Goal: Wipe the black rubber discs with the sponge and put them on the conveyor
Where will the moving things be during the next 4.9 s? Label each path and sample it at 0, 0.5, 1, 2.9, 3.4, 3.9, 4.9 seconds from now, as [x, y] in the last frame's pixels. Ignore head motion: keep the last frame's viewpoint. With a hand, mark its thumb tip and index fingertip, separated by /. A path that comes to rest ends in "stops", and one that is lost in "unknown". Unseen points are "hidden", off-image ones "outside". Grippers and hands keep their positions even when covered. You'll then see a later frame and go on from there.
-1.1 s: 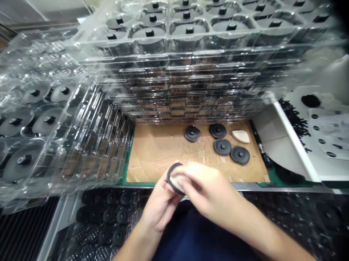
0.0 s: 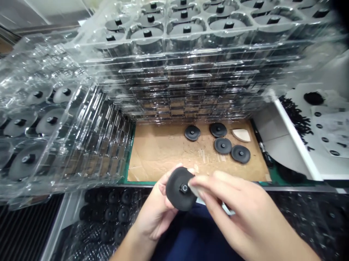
black rubber disc: [182, 188] [179, 206] [172, 180] [181, 211] [182, 197] [176, 182] [168, 175]
white wedge sponge: [195, 190] [195, 178] [195, 174] [163, 182] [166, 172] [169, 165] [172, 161]
left hand: [185, 202]/[183, 167] [182, 195]/[185, 178] [158, 187]/[176, 165] [168, 193]/[188, 169] [176, 201]/[193, 180] [166, 196]/[179, 165] [160, 191]/[172, 165]
right hand: [200, 189]/[185, 184] [176, 188]/[158, 197] [194, 179]/[191, 168] [195, 186]/[177, 182] [191, 180]/[172, 186] [189, 168]/[173, 169] [173, 193]/[158, 185]

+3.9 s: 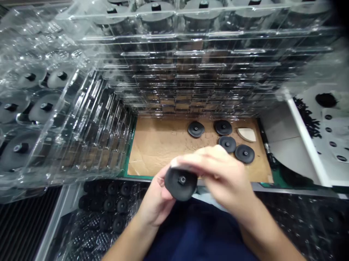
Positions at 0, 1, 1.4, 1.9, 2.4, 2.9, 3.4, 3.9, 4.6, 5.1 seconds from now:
black rubber disc: [181, 181] [173, 173] [180, 189] [185, 191] [189, 202] [176, 184] [182, 183] [184, 180] [185, 176] [187, 176]
white wedge sponge: [176, 163] [179, 159] [181, 158] [224, 170] [212, 187] [199, 208] [233, 181] [172, 197] [212, 176] [208, 184]
left hand: [171, 196]/[184, 163] [165, 191]/[177, 162] [169, 200]/[186, 172] [171, 201]/[192, 170] [180, 197]/[197, 173] [167, 196]/[179, 163] [180, 199]/[184, 165] unknown
right hand: [196, 167]/[179, 167] [180, 194]/[163, 185] [198, 163]/[179, 163] [220, 171]/[212, 159] [199, 191]/[176, 198] [204, 202]/[190, 198] [226, 183]/[216, 168] [192, 201]/[174, 191] [214, 173]/[207, 166] [209, 180]/[201, 175]

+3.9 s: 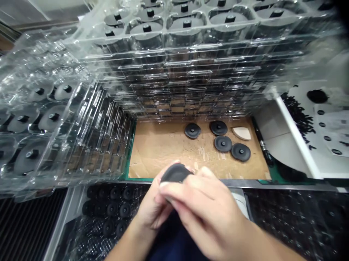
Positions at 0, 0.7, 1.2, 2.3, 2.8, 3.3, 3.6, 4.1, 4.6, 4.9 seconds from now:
black rubber disc: [177, 175] [179, 172] [181, 172] [181, 173] [188, 178] [182, 178] [173, 175] [174, 176] [175, 177] [167, 172]
white wedge sponge: [165, 190] [207, 172] [204, 181] [182, 179] [180, 167] [178, 156] hidden hidden hidden [189, 174]
right hand: [183, 192]/[167, 185] [209, 169]/[202, 163] [205, 177]/[198, 172] [182, 177]/[169, 175] [201, 168]/[186, 166] [186, 160]/[172, 159] [190, 170]/[185, 170] [179, 179]/[165, 189] [180, 162]/[166, 164] [187, 170]/[182, 172]

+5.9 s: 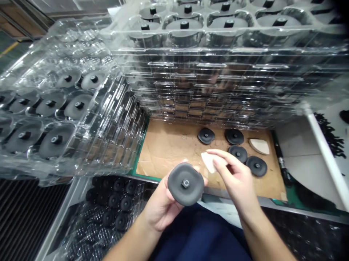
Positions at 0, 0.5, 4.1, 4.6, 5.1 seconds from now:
black rubber disc: [185, 184] [181, 185] hidden [43, 80] [43, 80]
white wedge sponge: [211, 161] [190, 161] stops
left hand: [189, 194]/[188, 163] [156, 185]/[183, 169] [181, 171]/[189, 167] [171, 152]/[174, 148] [174, 155]/[176, 149]
right hand: [209, 161]/[202, 157] [199, 170]/[198, 158] [272, 154]/[246, 162] outside [284, 178]/[289, 139]

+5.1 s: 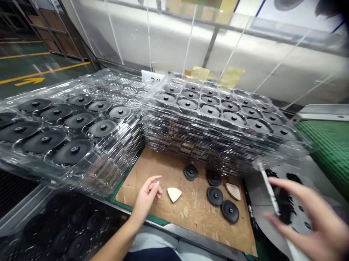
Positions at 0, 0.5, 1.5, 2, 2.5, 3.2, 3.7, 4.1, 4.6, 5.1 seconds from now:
white wedge sponge: [174, 194] [174, 194] [152, 206] [187, 209] [187, 202] [187, 196] [191, 195] [177, 186] [188, 221] [195, 207]
black rubber disc: [282, 205] [177, 217] [153, 193] [177, 208] [185, 229] [175, 198] [174, 198] [177, 204] [182, 205] [183, 199]
left hand: [162, 184]/[165, 179] [170, 217]/[179, 197] [156, 200]/[161, 185] [172, 220]/[178, 196] [188, 221]/[192, 210] [170, 198]/[173, 190] [171, 202]/[173, 187] [180, 207]/[181, 197] [182, 211]/[180, 190] [182, 206]/[179, 183]
right hand: [244, 219]/[246, 186] [164, 255]/[174, 199] [157, 206]/[147, 198] [192, 215]/[183, 205] [192, 212]/[176, 208] [189, 201]/[187, 193] [187, 197]/[181, 189] [184, 200]/[176, 189] [189, 220]/[180, 215] [197, 213]/[189, 204]

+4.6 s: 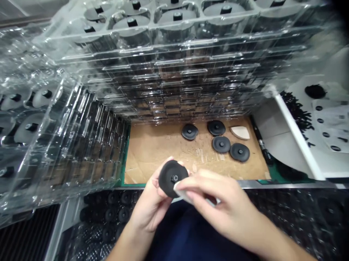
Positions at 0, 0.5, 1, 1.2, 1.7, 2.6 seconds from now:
white wedge sponge: [184, 193] [188, 177] [193, 165] [193, 164] [187, 170] [166, 175]
black rubber disc: [173, 179] [172, 173] [168, 166] [168, 166] [166, 168] [174, 174]
left hand: [177, 183]/[172, 159] [176, 177]/[167, 154] [157, 170]/[162, 150] [157, 168]/[161, 148] [155, 175]/[163, 152] [169, 182]/[171, 157]
right hand: [186, 191]/[173, 191] [192, 182]/[180, 176] [195, 163]/[191, 157] [193, 170]/[190, 160] [189, 170]/[183, 165] [186, 170]/[171, 167]

